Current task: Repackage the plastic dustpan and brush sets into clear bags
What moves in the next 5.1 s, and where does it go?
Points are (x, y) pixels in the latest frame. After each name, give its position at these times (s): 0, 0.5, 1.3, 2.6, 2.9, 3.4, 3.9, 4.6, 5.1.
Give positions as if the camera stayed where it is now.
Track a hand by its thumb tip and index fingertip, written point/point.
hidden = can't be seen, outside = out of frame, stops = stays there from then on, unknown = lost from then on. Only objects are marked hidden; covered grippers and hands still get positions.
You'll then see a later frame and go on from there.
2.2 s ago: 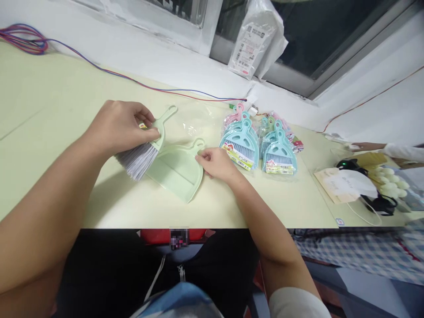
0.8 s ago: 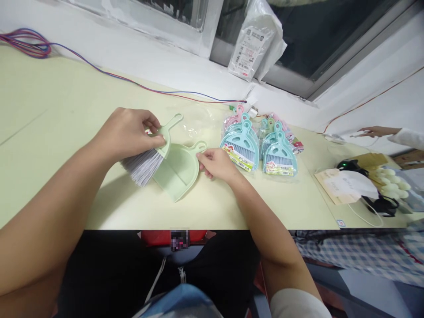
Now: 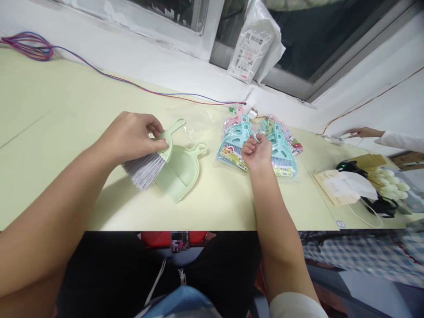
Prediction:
green hand brush with gray bristles: (155, 156) (161, 162) (174, 176) (178, 176) stops
left hand: (164, 143)/(161, 136) (168, 149)/(167, 142) (182, 162)/(181, 156) (184, 162)/(182, 156) (185, 163)/(184, 156) (187, 163)/(185, 157) (187, 163)/(185, 157) stops
right hand: (256, 135)/(257, 137) (255, 136)/(257, 137) (250, 136)/(253, 137) (252, 137)/(253, 136) (222, 141)/(220, 142) (194, 163)/(195, 166) (194, 161)/(194, 166) (196, 149)/(198, 151) (198, 151)/(200, 151)

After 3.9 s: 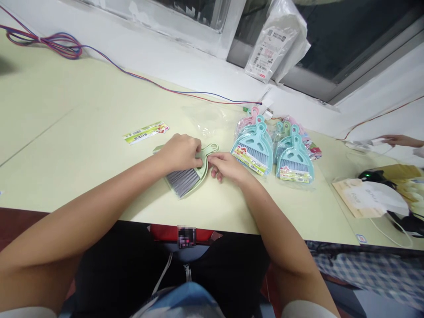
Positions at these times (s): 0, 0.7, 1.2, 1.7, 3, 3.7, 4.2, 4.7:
green and white printed label card: (146, 133) (146, 133) (146, 133) (146, 133) (149, 128) (142, 135) (194, 148) (206, 162)
left hand: (200, 160)/(197, 155) (199, 162)/(199, 157) (201, 160)/(200, 157) (160, 132)/(151, 121) (171, 131)/(165, 126) (164, 132)/(162, 123) (216, 128)/(212, 126) (215, 142)/(209, 133)
right hand: (206, 159)/(206, 164) (209, 147)/(211, 149) (210, 149)/(212, 150) (217, 151)/(216, 147) (218, 150)/(223, 140) (220, 149)/(225, 140) (204, 147)/(207, 157) (214, 144)/(214, 154)

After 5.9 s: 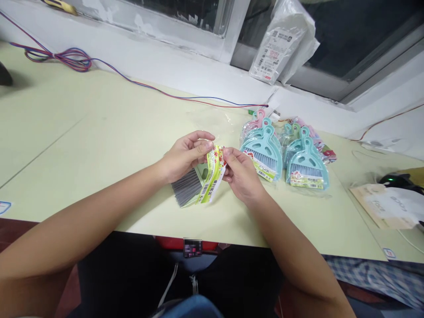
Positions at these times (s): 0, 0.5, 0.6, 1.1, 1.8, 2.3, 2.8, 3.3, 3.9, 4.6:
green and white printed label card: (213, 176) (213, 176) (213, 171) (215, 171) (230, 157) (211, 164) (192, 170) (192, 176) stops
left hand: (215, 143)/(213, 141) (212, 136)/(213, 141) (211, 135)/(218, 149) (216, 144)/(218, 155) (218, 188)/(223, 185) (186, 122)/(179, 132) (176, 124)/(172, 133) (182, 168)/(176, 169) (191, 165)/(183, 165) (202, 153)/(205, 155)
right hand: (224, 148)/(223, 161) (225, 147)/(224, 161) (227, 146)/(226, 159) (229, 144)/(228, 158) (250, 131)/(249, 154) (222, 142)/(229, 159) (190, 151)/(193, 156) (190, 154)/(192, 155) (228, 145)/(227, 149) (216, 161)/(228, 174)

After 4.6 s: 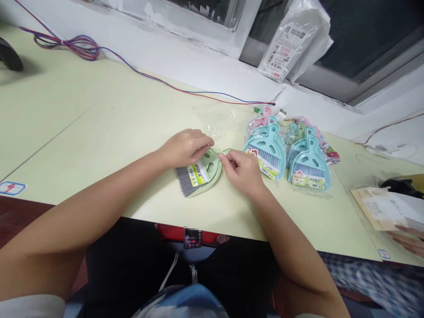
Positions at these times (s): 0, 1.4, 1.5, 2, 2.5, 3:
green plastic dustpan: (202, 173) (203, 169) (203, 169) (203, 169) (202, 174) (196, 179)
left hand: (208, 147)/(211, 149) (196, 138)/(196, 138) (198, 139)/(196, 138) (215, 181)/(215, 144) (218, 171)/(214, 141) (202, 129)/(200, 129)
right hand: (222, 156)/(232, 169) (272, 145)/(286, 137) (273, 146)/(289, 140) (279, 143)/(283, 139) (228, 151)/(232, 157) (223, 151)/(225, 155)

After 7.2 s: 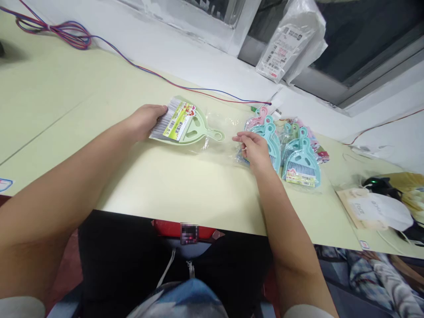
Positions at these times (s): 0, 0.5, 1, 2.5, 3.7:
green hand brush with gray bristles: (184, 124) (186, 123) (187, 124) (189, 130) (188, 140)
green plastic dustpan: (185, 127) (188, 127) (189, 128) (191, 134) (190, 144)
green and white printed label card: (180, 122) (182, 120) (184, 122) (187, 127) (185, 138)
clear plastic bag: (205, 134) (201, 132) (199, 132) (196, 135) (195, 144)
left hand: (169, 110)/(174, 114) (171, 106)/(177, 112) (174, 107)/(178, 114) (191, 126)/(193, 132) (188, 129)/(188, 126)
right hand: (241, 137)/(237, 135) (235, 139)/(233, 133) (228, 138)/(238, 134) (233, 139)/(239, 134) (228, 146)/(232, 142)

